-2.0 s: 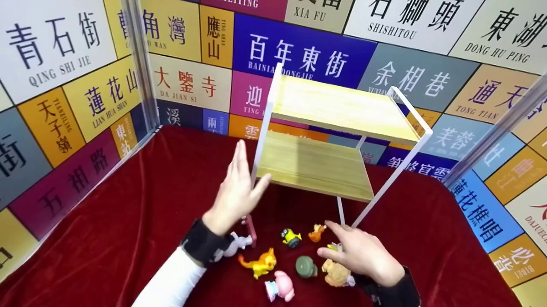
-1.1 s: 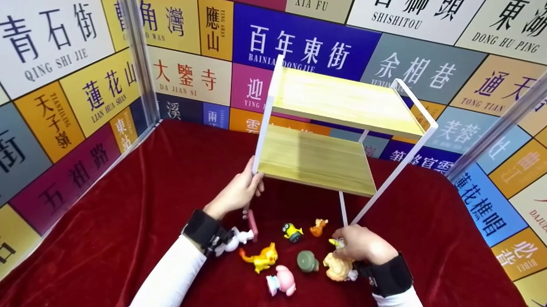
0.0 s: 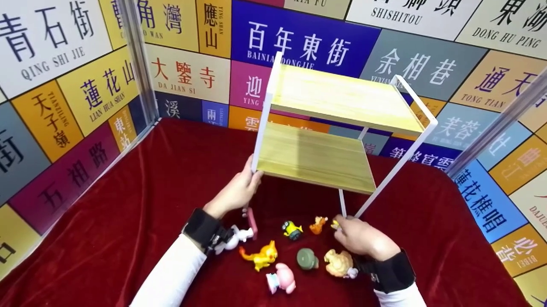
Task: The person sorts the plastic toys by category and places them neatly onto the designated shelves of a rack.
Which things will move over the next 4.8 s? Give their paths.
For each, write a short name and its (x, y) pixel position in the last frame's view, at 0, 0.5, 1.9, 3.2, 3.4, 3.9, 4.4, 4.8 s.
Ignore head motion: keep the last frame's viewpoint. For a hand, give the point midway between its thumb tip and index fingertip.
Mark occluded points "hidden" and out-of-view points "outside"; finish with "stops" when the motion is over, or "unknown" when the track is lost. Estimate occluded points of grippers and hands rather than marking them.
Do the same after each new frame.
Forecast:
yellow Pikachu figure in white hood: (338, 226) (339, 220) (346, 205) (361, 192) (362, 185) (326, 150) (296, 155) (288, 154)
right hand: (341, 225) (339, 220) (347, 194) (363, 186) (363, 178) (325, 148) (297, 152) (289, 152)

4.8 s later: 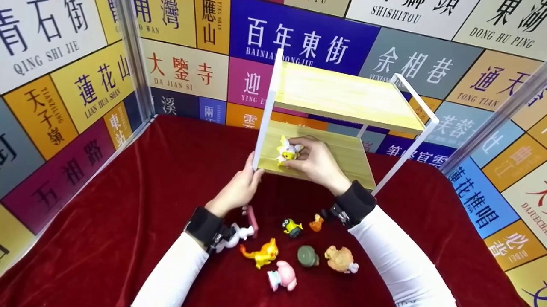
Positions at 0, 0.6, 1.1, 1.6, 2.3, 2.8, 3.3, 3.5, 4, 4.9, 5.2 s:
tan doll with white chef hat: (341, 259) (341, 259) (341, 259) (341, 259) (341, 259) (341, 259) (341, 259) (339, 259) (337, 260) (327, 245) (327, 239)
right hand: (290, 150) (284, 149) (282, 150) (288, 146) (334, 183) (324, 218) (334, 248) (337, 254) (335, 258) (324, 240) (327, 234)

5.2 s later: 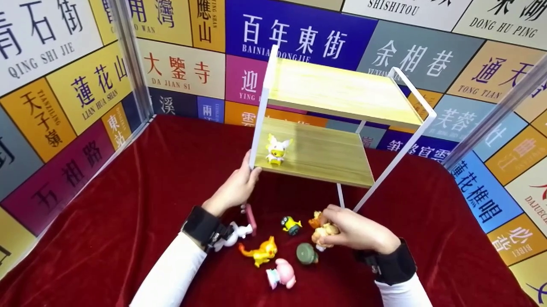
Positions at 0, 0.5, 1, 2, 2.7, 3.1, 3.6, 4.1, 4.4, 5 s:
tan doll with white chef hat: (325, 236) (326, 222) (332, 210) (340, 198) (349, 197) (355, 196) (349, 188) (331, 169) (318, 159) (309, 156)
right hand: (326, 232) (329, 220) (329, 202) (342, 190) (344, 187) (346, 188) (354, 175) (339, 162) (324, 153) (315, 148)

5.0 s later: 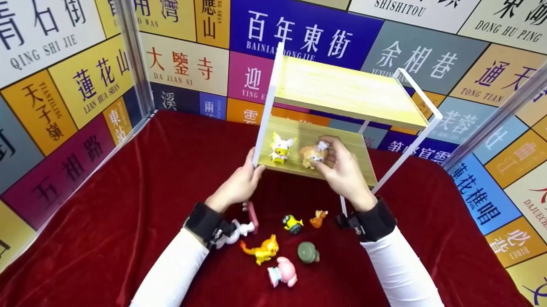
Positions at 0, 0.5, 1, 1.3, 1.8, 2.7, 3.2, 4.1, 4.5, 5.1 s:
right hand: (319, 148) (316, 145) (316, 144) (317, 143) (317, 143) (318, 144) (336, 141) (318, 219) (320, 213) (327, 224)

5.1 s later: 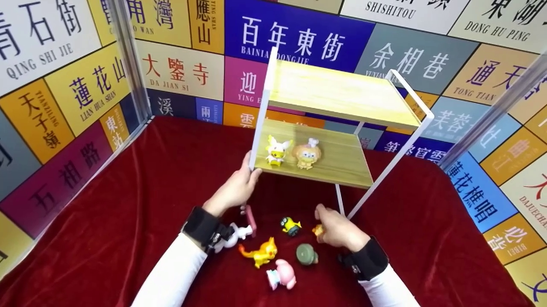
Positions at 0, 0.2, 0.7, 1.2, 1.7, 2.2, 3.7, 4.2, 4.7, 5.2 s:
small orange Garfield cat figure: (318, 230) (319, 229) (321, 215) (325, 207) (326, 201) (330, 190) (333, 164) stops
right hand: (325, 225) (325, 226) (323, 215) (327, 208) (324, 200) (331, 184) (336, 159) (337, 157) (346, 154) (335, 188)

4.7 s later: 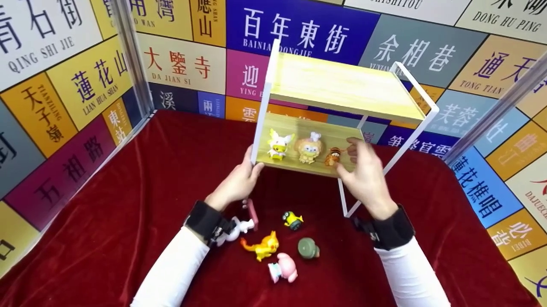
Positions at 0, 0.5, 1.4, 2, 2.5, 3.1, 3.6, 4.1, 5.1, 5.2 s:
yellow minion figure with goggles: (293, 221) (293, 221) (291, 220) (293, 221) (298, 226) (300, 227) (302, 226) (316, 218) (364, 173) (366, 171)
right hand: (348, 149) (337, 182) (298, 225) (301, 226) (304, 226) (302, 225) (304, 224) (313, 218) (369, 167) (369, 165)

